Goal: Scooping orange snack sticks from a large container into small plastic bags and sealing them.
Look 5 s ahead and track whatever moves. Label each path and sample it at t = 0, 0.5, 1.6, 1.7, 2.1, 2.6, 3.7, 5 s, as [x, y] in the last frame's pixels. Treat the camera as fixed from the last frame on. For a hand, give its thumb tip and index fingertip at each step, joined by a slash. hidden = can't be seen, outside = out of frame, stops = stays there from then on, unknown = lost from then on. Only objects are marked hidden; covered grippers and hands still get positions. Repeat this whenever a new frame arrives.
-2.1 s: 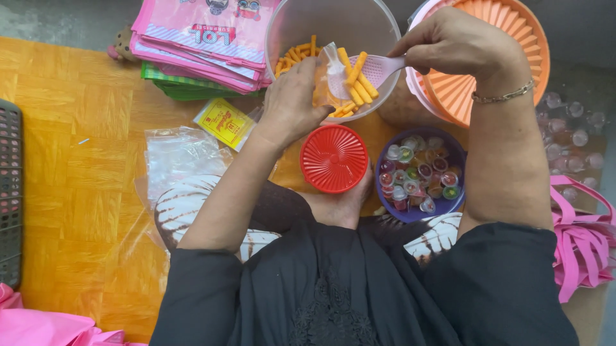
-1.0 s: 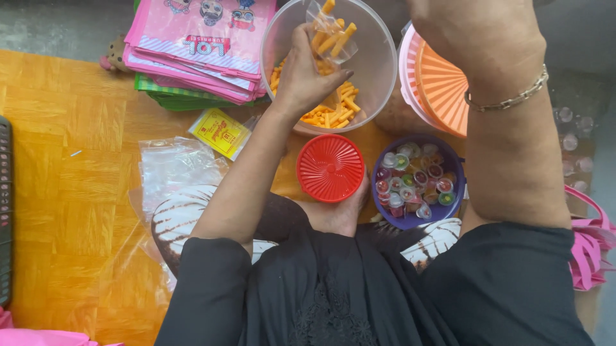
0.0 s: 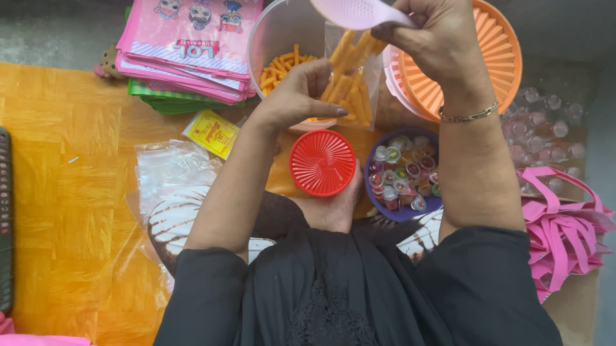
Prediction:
pink perforated plastic spoon: [366, 12] [351, 55] [359, 63] [363, 53] [357, 75] [344, 129] [327, 146] [328, 153]
small clear zip bag of snack sticks: [350, 82] [339, 86] [343, 118] [342, 115] [344, 121] [349, 113] [303, 149] [290, 137]
orange ribbed round lid: [467, 62] [467, 62] [467, 62] [467, 62] [467, 62] [467, 62] [467, 62] [416, 59]
left hand: [339, 112]/[342, 76] [339, 110]/[341, 72] [339, 104]/[348, 95] [336, 101]/[345, 99] [342, 106]/[344, 86] [350, 147]/[352, 119] [295, 123]/[294, 116] [275, 120]/[282, 108]
right hand: [370, 41]/[376, 34] [372, 65]/[368, 43] [382, 77]/[390, 76] [382, 78]/[386, 71] [375, 103]/[371, 84] [375, 131]/[364, 117] [333, 161]/[331, 146] [452, 108]/[457, 103]

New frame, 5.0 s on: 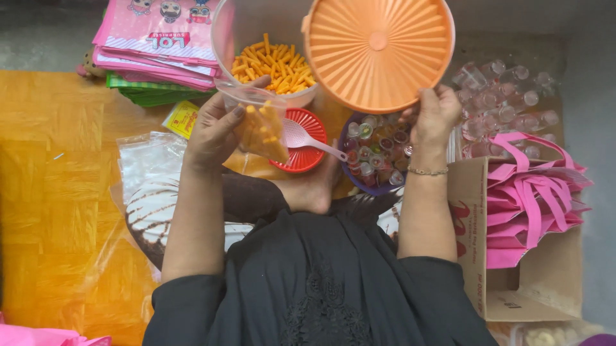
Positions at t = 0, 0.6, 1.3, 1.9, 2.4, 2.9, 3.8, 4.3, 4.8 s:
small clear zip bag of snack sticks: [258, 123] [243, 116] [249, 99] [258, 104] [253, 97] [258, 96] [257, 92] [261, 89] [259, 86]
orange ribbed round lid: [378, 41] [278, 44] [268, 35] [272, 40] [271, 35] [270, 28] [265, 88] stops
pale pink ribbed round lid: [340, 21] [340, 21] [340, 21] [340, 21] [340, 21] [340, 21] [400, 28] [401, 27] [405, 30]
left hand: [242, 107]/[248, 95] [229, 101]/[232, 82] [237, 90]/[240, 70] [249, 96]/[253, 82] [242, 83]/[245, 70] [250, 81]/[251, 73] [248, 75]/[248, 67] [255, 77]/[253, 68] [251, 74]/[255, 65]
right hand: [424, 90]/[429, 85] [337, 75]/[350, 72] [304, 59]/[313, 34] [292, 77]/[290, 42] [292, 93]/[290, 40] [291, 101]/[296, 42] [393, 79]/[389, 84] [425, 82]/[418, 86] [425, 93]/[417, 85]

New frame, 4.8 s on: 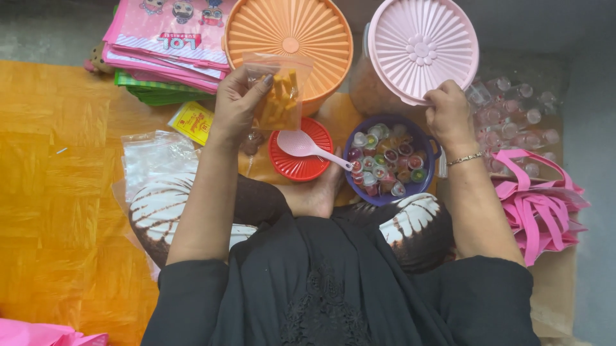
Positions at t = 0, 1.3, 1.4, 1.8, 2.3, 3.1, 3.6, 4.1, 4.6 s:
small clear zip bag of snack sticks: [277, 94] [333, 215] [332, 217] [324, 218] [328, 219] [332, 226] [334, 233] [329, 218] [332, 219]
pale pink ribbed round lid: [423, 49] [419, 110] stops
left hand: [270, 83]/[274, 74] [340, 217]/[340, 219] [337, 222]/[338, 218] [330, 222]/[329, 220] [322, 213]/[322, 210] [328, 212]/[328, 210] [328, 217]/[327, 218] [330, 214]/[326, 215] [326, 222]/[324, 218]
right hand: [434, 108]/[427, 99] [345, 217]/[345, 212] [343, 219]/[344, 219] [336, 222]/[338, 222] [346, 214]/[347, 217] [347, 201]/[346, 208] [347, 204]/[351, 215] [340, 208]/[340, 208] [344, 208]/[343, 217]

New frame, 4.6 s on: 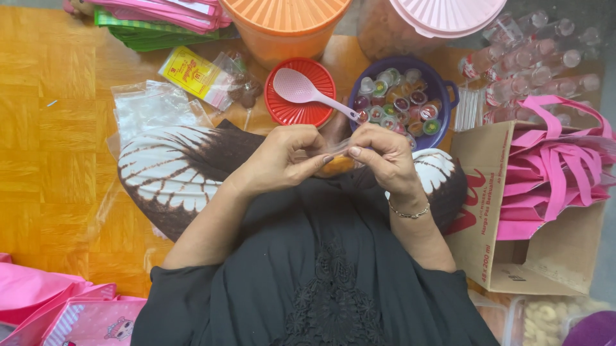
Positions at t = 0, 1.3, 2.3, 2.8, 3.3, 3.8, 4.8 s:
small clear zip bag of snack sticks: [336, 161] [331, 164] [333, 180] [340, 166] [323, 146] [312, 163] [310, 159]
left hand: [329, 162]/[327, 158] [329, 161]/[326, 163] [325, 169]/[318, 169] [318, 158]/[311, 159] [309, 126]/[310, 118] [317, 140]/[319, 135] [316, 145]/[312, 141]
right hand: [350, 149]/[349, 159] [337, 157]/[340, 159] [339, 168]/[352, 173] [367, 159]/[371, 171] [363, 127]/[355, 138] [330, 134]/[329, 135] [317, 119]/[317, 117]

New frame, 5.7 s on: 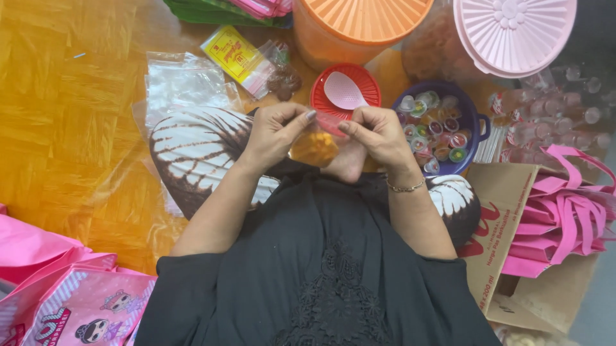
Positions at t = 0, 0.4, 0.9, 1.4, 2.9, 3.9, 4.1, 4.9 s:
small clear zip bag of snack sticks: [318, 142] [241, 57] [212, 56] [255, 74] [259, 81] stops
small empty clear zip bag: hidden hidden hidden hidden [198, 85] [192, 66] [240, 71] [355, 135]
left hand: [311, 113]/[315, 122] [204, 41]/[213, 42] [178, 52]/[185, 46] [242, 76]/[236, 72] [192, 91]/[196, 87] [169, 55]/[169, 50] [221, 74]/[225, 73] [362, 139]/[349, 127]
right hand: [342, 124]/[349, 136] [285, 60]/[278, 45] [251, 84]/[250, 74] [282, 92]/[287, 91] [251, 122]/[248, 105] [263, 118]/[258, 106] [287, 94]/[286, 77] [355, 134]/[360, 140]

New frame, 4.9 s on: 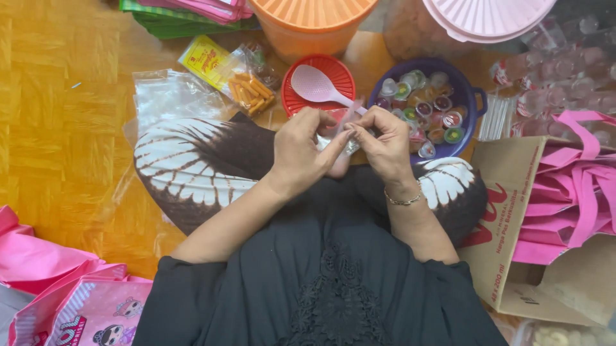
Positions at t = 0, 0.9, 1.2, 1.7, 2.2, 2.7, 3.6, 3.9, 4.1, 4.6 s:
small empty clear zip bag: [342, 130] [347, 127] [343, 125] [342, 125] [336, 134] [355, 137] [344, 135] [340, 122] [338, 123] [347, 141]
left hand: [348, 133]/[333, 122] [345, 137]/[349, 129] [344, 140]/[347, 142] [347, 145]/[349, 145] [349, 147]/[346, 149] [354, 144]/[349, 148] [352, 146]/[339, 149] [354, 138]/[341, 145] [356, 148]/[342, 151] [353, 178]/[366, 112]
right hand: [344, 128]/[350, 133] [346, 143]/[349, 141] [340, 150]/[347, 147] [353, 134]/[352, 140] [351, 138]/[352, 137] [360, 136]/[362, 142] [358, 142]/[361, 144] [355, 147]/[361, 131] [360, 146]/[356, 142] [361, 146]/[358, 136]

